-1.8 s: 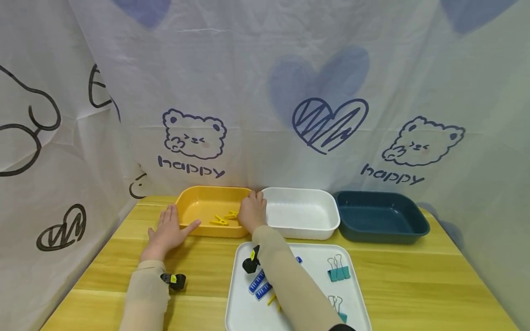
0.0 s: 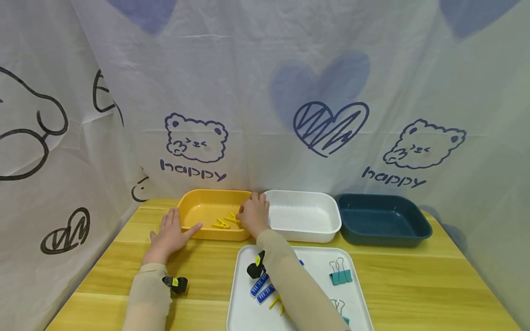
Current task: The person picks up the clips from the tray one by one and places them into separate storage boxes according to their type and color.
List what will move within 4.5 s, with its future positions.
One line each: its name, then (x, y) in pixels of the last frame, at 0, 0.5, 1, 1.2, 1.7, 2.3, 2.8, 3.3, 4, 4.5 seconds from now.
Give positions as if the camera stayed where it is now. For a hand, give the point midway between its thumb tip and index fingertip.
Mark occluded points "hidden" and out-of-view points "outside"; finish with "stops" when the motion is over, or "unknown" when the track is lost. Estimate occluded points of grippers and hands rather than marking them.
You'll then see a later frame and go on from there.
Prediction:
yellow clothespin: hidden (289, 307) (289, 307) (289, 307) (289, 307) (289, 307) (289, 307) (289, 307) (291, 306) (288, 297)
right hand: (239, 212) (238, 208) (242, 211) (246, 213) (257, 223) (264, 236) (267, 258) (277, 276) (280, 281) (281, 276)

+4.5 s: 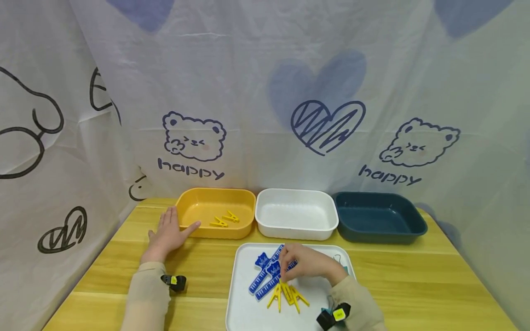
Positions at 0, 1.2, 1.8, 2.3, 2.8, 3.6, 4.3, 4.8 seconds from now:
yellow clothespin: (287, 292) (259, 251) (243, 237) (238, 226) (234, 221) stops
right hand: (279, 273) (260, 237) (245, 227) (241, 214) (239, 208) (236, 206) (233, 209) (235, 213)

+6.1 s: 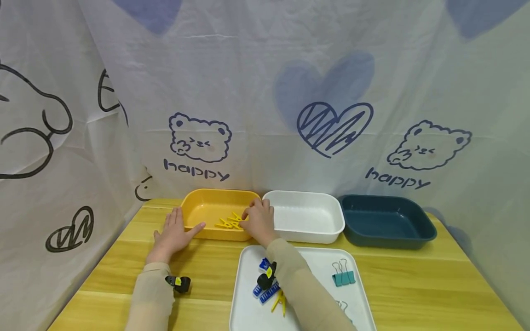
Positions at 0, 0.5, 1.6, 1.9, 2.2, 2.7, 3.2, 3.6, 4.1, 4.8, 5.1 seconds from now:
right hand: (241, 219) (241, 217) (257, 232) (259, 237) (263, 244) (272, 265) (277, 279) (279, 284) (282, 285) (281, 282) (281, 280)

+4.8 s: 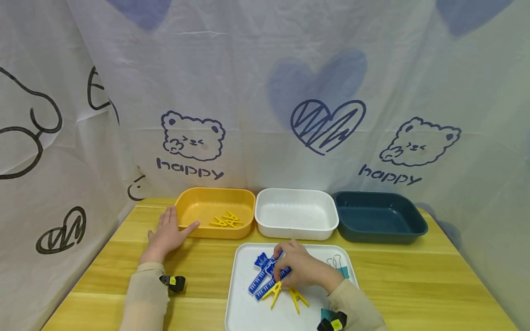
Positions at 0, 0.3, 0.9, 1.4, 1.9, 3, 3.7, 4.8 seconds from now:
yellow clothespin: (273, 292) (274, 290) (272, 278) (267, 261) (255, 241) (236, 216) (229, 208) (222, 213)
right hand: (277, 279) (276, 277) (277, 266) (273, 251) (261, 236) (243, 215) (235, 207) (230, 208)

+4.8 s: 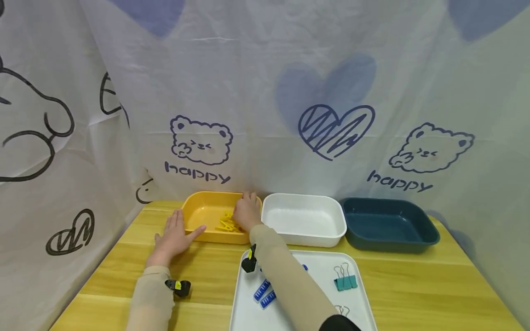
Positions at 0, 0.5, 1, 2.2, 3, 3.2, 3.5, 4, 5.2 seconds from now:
right hand: (236, 213) (235, 211) (235, 210) (234, 212) (246, 220) (251, 226) (257, 235) (270, 249) (296, 279)

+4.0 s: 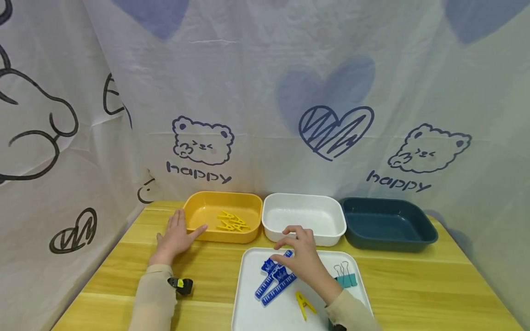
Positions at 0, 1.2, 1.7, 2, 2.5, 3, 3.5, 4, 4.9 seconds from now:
yellow clothespin: (304, 303) (304, 303) (304, 303) (303, 302) (303, 304) (302, 304) (303, 297) (292, 284) (268, 256)
right hand: (271, 248) (296, 277) (298, 292) (302, 299) (307, 305) (307, 298) (307, 288) (299, 277) (276, 249)

